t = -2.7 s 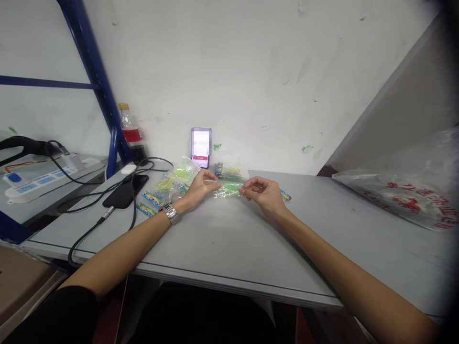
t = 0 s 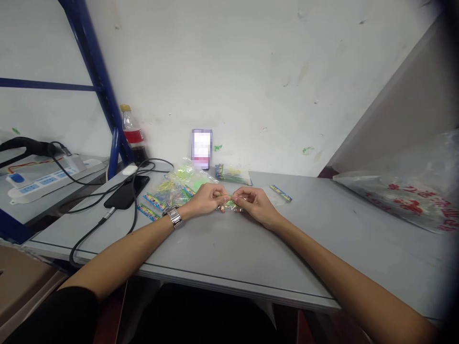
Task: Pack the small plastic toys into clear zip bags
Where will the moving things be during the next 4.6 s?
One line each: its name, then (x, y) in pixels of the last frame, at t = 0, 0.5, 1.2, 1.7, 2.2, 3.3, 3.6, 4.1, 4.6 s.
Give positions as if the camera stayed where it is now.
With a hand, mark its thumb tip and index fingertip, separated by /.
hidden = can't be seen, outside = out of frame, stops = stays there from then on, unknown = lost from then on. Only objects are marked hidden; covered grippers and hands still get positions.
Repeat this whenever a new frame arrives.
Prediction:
green plastic toy: (230, 204) (230, 195) (229, 190) (231, 188) hidden (245, 185) stops
clear bag with colorful header: (270, 193) (270, 193) (270, 193) (270, 193) hidden (238, 205) (238, 206) (237, 205) (235, 202)
left hand: (234, 199)/(226, 203) (229, 189)/(223, 193) (227, 186)/(220, 190) (225, 185)/(219, 188) (223, 185)/(219, 189) (228, 204)/(217, 207) (235, 212)/(226, 212) (241, 213)/(236, 200) (236, 214)/(232, 195)
right hand: (230, 197)/(234, 203) (234, 192)/(237, 197) (236, 188)/(239, 192) (241, 185)/(243, 189) unknown

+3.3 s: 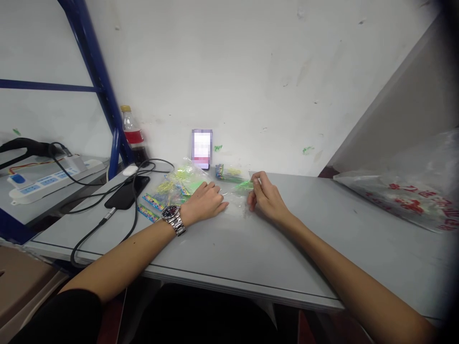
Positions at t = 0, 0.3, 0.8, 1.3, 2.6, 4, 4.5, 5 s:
green plastic toy: (245, 185) (247, 184) (245, 183) (244, 185) (232, 193) hidden (234, 212) (235, 198)
clear bag with colorful header: (238, 205) (239, 206) (237, 205) (236, 202) (230, 197) (229, 197) (234, 217) (235, 205)
left hand: (229, 204)/(217, 207) (235, 212)/(227, 212) (242, 213)/(237, 200) (236, 214)/(232, 195) (229, 205)/(231, 175) (231, 202)/(232, 171) (231, 188)/(229, 179) (232, 182)/(229, 186)
right hand: (252, 179)/(252, 186) (254, 177)/(254, 185) (253, 176)/(253, 182) (251, 176)/(252, 183) (232, 192)/(234, 195) (234, 188)/(232, 194) (246, 182)/(245, 187) (251, 182)/(253, 173)

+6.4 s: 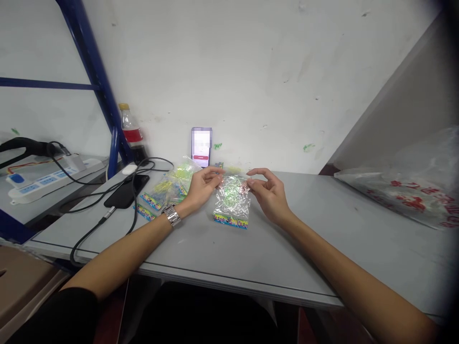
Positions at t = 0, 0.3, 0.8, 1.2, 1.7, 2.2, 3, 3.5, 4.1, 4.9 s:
green plastic toy: (231, 194) (232, 195) (233, 194) (233, 196) (228, 197) (227, 196) (226, 195) (232, 194) (239, 194) (234, 183)
clear bag with colorful header: (232, 202) (233, 202) (234, 203) (233, 204) (228, 205) (227, 204) (225, 200) (231, 183) (238, 197) (236, 181)
left hand: (225, 177)/(225, 174) (222, 178)/(224, 176) (222, 179)/(224, 177) (221, 179)/(222, 179) (234, 183)/(220, 184) (229, 182)/(220, 184) (220, 180)/(218, 182) (218, 193)/(233, 176) (232, 198)/(230, 188) (224, 181)/(226, 183)
right hand: (248, 180)/(249, 175) (248, 181)/(249, 180) (250, 180)/(250, 182) (252, 182)/(251, 184) (238, 186)/(247, 189) (237, 187)/(245, 187) (241, 188)/(241, 184) (242, 183)/(243, 181) (246, 185)/(245, 184) (257, 184)/(254, 182)

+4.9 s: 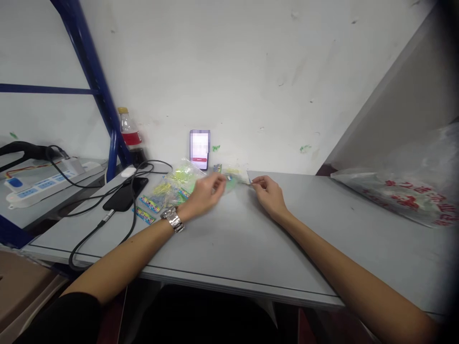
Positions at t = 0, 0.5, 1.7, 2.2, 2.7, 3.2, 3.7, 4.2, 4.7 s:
green plastic toy: (231, 185) hidden hidden (192, 185) stops
clear bag with colorful header: (234, 183) (191, 179) (186, 181) stops
clear bag with colorful header: (231, 171) (231, 171) (229, 171) (239, 203) (237, 207) (235, 207) (234, 205) (235, 206) (242, 214)
yellow plastic toy: hidden (232, 173) (230, 173) (234, 201) (231, 203) (228, 203) (227, 200) (228, 202) (237, 209)
left hand: (223, 183)/(225, 184) (216, 187)/(213, 180) (216, 187)/(216, 180) (211, 183)/(217, 182) (224, 197)/(233, 182) (221, 192)/(225, 185) (221, 192)/(226, 186) (220, 192)/(226, 185) (226, 190)/(232, 192)
right hand: (255, 186)/(252, 184) (251, 188)/(248, 185) (245, 179)/(241, 178) (242, 189)/(245, 191) (234, 185)/(237, 184) (226, 189)/(228, 189) (226, 189)/(227, 190) (226, 189)/(228, 192) (228, 195)/(226, 196)

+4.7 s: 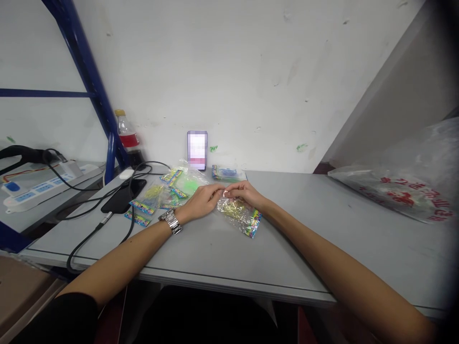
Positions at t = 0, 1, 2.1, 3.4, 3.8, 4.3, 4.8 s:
left hand: (223, 190)/(229, 192) (220, 193)/(222, 195) (223, 189)/(224, 189) (220, 196)/(217, 189) (222, 190)/(215, 192) (223, 192)/(215, 197) (223, 190)/(217, 197)
right hand: (225, 195)/(224, 196) (225, 196)/(225, 200) (226, 194)/(233, 199) (226, 195)/(224, 197) (226, 192)/(225, 195) (224, 193)/(222, 196) (226, 193)/(226, 196)

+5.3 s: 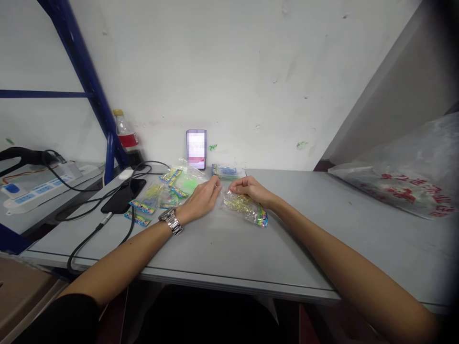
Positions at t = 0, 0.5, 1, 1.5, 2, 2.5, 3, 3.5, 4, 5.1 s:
clear bag with colorful header: (245, 207) (246, 206) (244, 206) (246, 204) (246, 202) (247, 202) (245, 202) (244, 203) (242, 206) (264, 203)
yellow plastic toy: (242, 204) (241, 203) (241, 203) (242, 199) (243, 196) (245, 199) (242, 199) (240, 198) (235, 203) (230, 200)
left hand: (222, 188)/(221, 190) (223, 192)/(222, 190) (222, 190)/(217, 197) (224, 187)/(216, 195) (222, 189)/(215, 195) (224, 192)/(220, 195) (226, 192)/(222, 189) (227, 192)/(226, 192) (229, 193)/(224, 199) (231, 206)/(221, 208)
right hand: (231, 192)/(234, 195) (231, 189)/(234, 193) (230, 187)/(231, 190) (234, 183)/(235, 188) (235, 182)/(236, 186) (236, 183)/(237, 189) (231, 180)/(234, 188) (230, 180)/(234, 189) (228, 181)/(234, 194) (246, 190)/(250, 191)

